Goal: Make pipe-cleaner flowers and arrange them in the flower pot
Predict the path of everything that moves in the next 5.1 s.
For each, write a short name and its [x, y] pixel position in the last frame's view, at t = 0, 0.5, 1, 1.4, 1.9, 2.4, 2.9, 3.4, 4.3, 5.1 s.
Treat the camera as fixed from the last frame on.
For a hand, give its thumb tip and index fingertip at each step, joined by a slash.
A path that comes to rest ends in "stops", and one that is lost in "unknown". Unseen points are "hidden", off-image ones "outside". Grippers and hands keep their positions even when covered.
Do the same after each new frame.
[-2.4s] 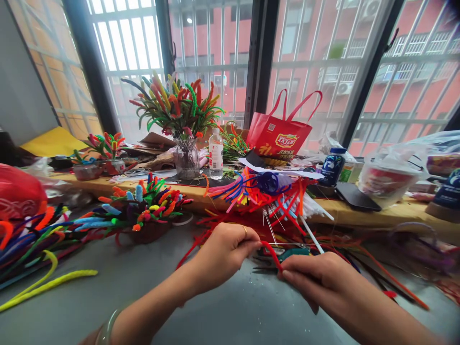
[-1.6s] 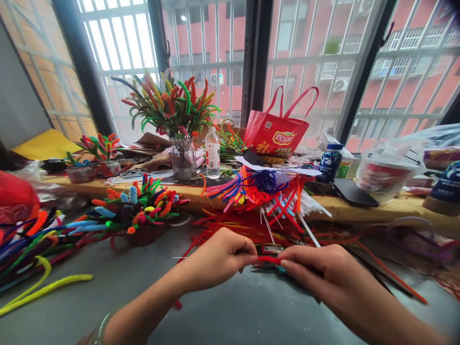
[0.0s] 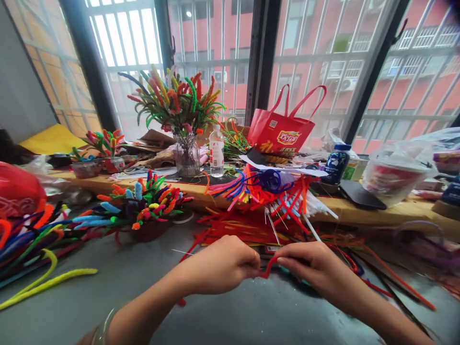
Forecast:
red pipe cleaner: [267, 270] [268, 252] [269, 260] [274, 252] [271, 246] [284, 275] [272, 252] [272, 258] [269, 249] [270, 246]
thin metal wire: [183, 252] [277, 248] [280, 242] [282, 238] [284, 234] [193, 262] [288, 246] [282, 247] [281, 246] [283, 241]
left hand: [258, 272]/[257, 285] [263, 250]/[258, 259] [258, 259]/[256, 271] [267, 259]/[270, 265] [266, 241]/[264, 257] [276, 282]/[282, 299] [267, 248]/[269, 261] [265, 254]/[267, 270] [263, 244]/[262, 258] [263, 241]/[264, 254]
right hand: [276, 260]/[271, 270] [272, 263]/[269, 278] [288, 271]/[279, 282] [292, 254]/[282, 257] [279, 261]/[278, 278] [286, 267]/[290, 283] [279, 264]/[281, 284] [284, 271]/[277, 283] [282, 266]/[275, 277] [283, 266]/[281, 280]

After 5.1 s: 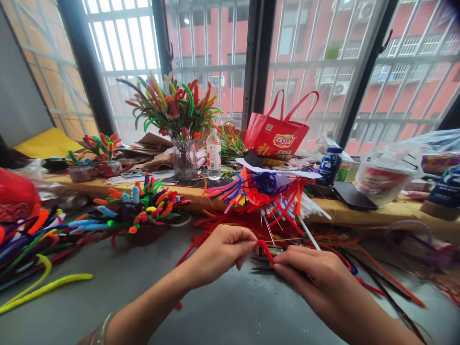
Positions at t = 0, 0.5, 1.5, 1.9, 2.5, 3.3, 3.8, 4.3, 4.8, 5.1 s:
red pipe cleaner: [264, 247] [267, 265] [263, 244] [268, 251] [273, 270] [279, 277] [278, 270] [269, 253] [270, 260] [265, 249]
thin metal wire: [277, 241] [182, 258] [280, 230] [283, 238] hidden hidden [198, 257] [277, 249] [187, 267] [277, 239]
left hand: [258, 242]/[259, 255] [261, 267]/[264, 281] [253, 224]/[260, 248] [267, 251]/[263, 255] [265, 272]/[266, 287] [279, 284]/[282, 296] [275, 278]/[281, 290] [265, 243]/[260, 252] [261, 262]/[260, 273] [262, 242]/[257, 252]
right hand: [278, 266]/[276, 280] [276, 262]/[271, 270] [271, 256]/[272, 271] [269, 264]/[269, 281] [278, 268]/[280, 282] [279, 261]/[280, 272] [282, 258]/[281, 270] [274, 269]/[279, 289] [280, 263]/[277, 275] [274, 263]/[277, 281]

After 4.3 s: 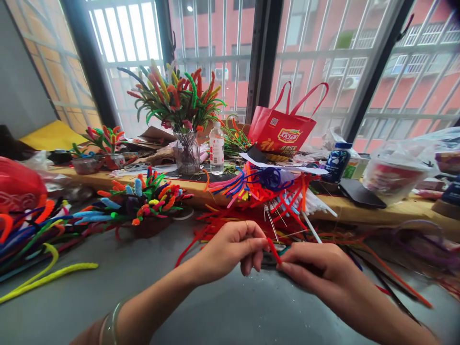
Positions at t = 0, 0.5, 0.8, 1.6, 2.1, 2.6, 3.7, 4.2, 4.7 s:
red pipe cleaner: [273, 249] [273, 255] [269, 245] [272, 250] [269, 245] [270, 253] [275, 251] [269, 247] [274, 264]
thin metal wire: [282, 245] [189, 261] [282, 235] [279, 235] [278, 235] [189, 260] hidden hidden hidden
left hand: [269, 239]/[263, 248] [264, 257]/[262, 268] [265, 237]/[260, 247] [270, 246]/[265, 256] [262, 240]/[258, 251] [264, 255]/[260, 266] [271, 258]/[274, 264] [268, 242]/[264, 249] [270, 268]/[268, 279]
right hand: [278, 265]/[283, 285] [284, 259]/[281, 271] [278, 259]/[280, 277] [276, 261]/[281, 277] [278, 256]/[274, 268] [280, 251]/[275, 261] [283, 253]/[277, 259] [275, 257]/[275, 269] [279, 261]/[278, 271]

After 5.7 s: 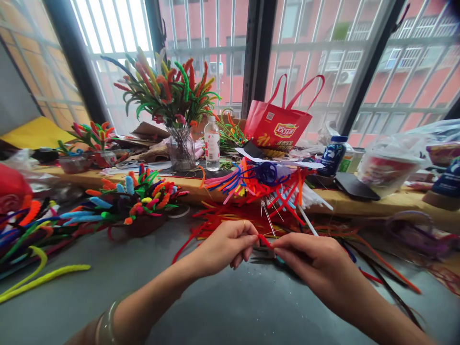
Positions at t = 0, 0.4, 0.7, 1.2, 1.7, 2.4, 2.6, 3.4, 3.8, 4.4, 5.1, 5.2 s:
red pipe cleaner: [264, 241] [271, 267] [263, 239] [270, 269] [266, 240] [271, 233] [270, 237] [259, 261] [258, 266] [266, 258] [281, 271] [299, 303]
thin metal wire: hidden hidden [272, 235] [274, 235] [276, 235] hidden hidden hidden [235, 299] [265, 295] [301, 290] [307, 289]
left hand: [261, 237]/[258, 247] [265, 274]/[264, 284] [261, 239]/[256, 245] [264, 279]/[266, 291] [262, 238]/[258, 244] [265, 242]/[264, 250] [265, 247]/[268, 253] [275, 245]/[270, 260] [276, 246]/[272, 257] [271, 237]/[277, 252] [292, 278]/[283, 289] [301, 296]/[291, 309]
right hand: [275, 252]/[268, 257] [273, 255]/[273, 264] [277, 254]/[266, 258] [274, 258]/[273, 267] [278, 253]/[273, 263] [280, 226]/[277, 231] [282, 224]/[280, 232] [268, 237]/[273, 256] [269, 235]/[277, 253] [272, 233]/[280, 251] [295, 218]/[305, 232] [309, 208]/[317, 218]

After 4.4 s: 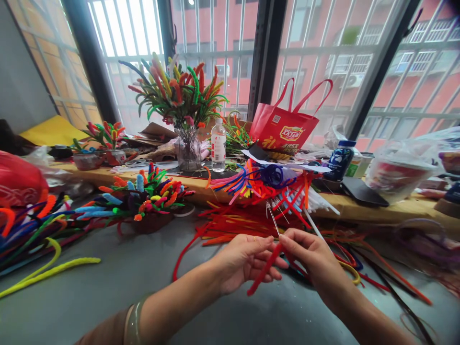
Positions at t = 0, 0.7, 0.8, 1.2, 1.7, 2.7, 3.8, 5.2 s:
red pipe cleaner: [272, 259] [287, 272] [305, 305] [282, 257] [274, 271] [276, 262] [282, 252] [275, 240]
thin metal wire: [271, 295] [308, 292] [313, 292] hidden hidden hidden hidden hidden
left hand: [278, 238]/[283, 254] [299, 280]/[289, 290] [307, 298]/[297, 310] [285, 251]/[281, 264] [285, 255]/[284, 268] [284, 254]/[282, 269] [286, 259]/[288, 268] [277, 239]/[273, 245]
right hand: [278, 234]/[286, 253] [301, 221]/[311, 234] [316, 211]/[324, 221] [279, 239]/[280, 254] [277, 237]/[289, 262] [278, 231]/[282, 251] [282, 227]/[289, 245] [278, 247]/[276, 258]

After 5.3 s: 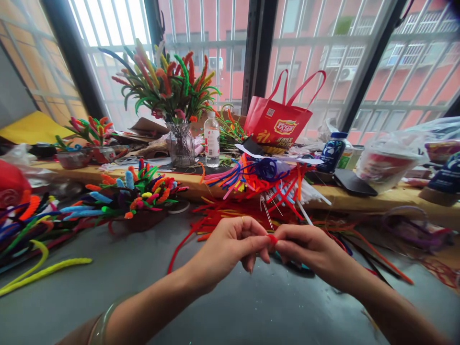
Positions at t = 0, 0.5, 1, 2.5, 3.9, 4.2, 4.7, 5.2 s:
red pipe cleaner: [272, 240] [274, 257] [274, 250] [269, 241] [270, 254] [267, 243] [271, 256] [270, 252]
left hand: [274, 238]/[270, 244] [274, 255]/[274, 267] [275, 248]/[272, 255] [268, 239]/[266, 243] [271, 257]/[267, 262] [263, 247]/[260, 252] [269, 261]/[264, 268] [267, 256]/[266, 261]
right hand: [272, 244]/[273, 260] [278, 249]/[277, 263] [273, 246]/[274, 258] [273, 244]/[273, 255] [274, 248]/[277, 259] [277, 242]/[275, 255] [277, 241]/[277, 250] [274, 244]/[276, 257]

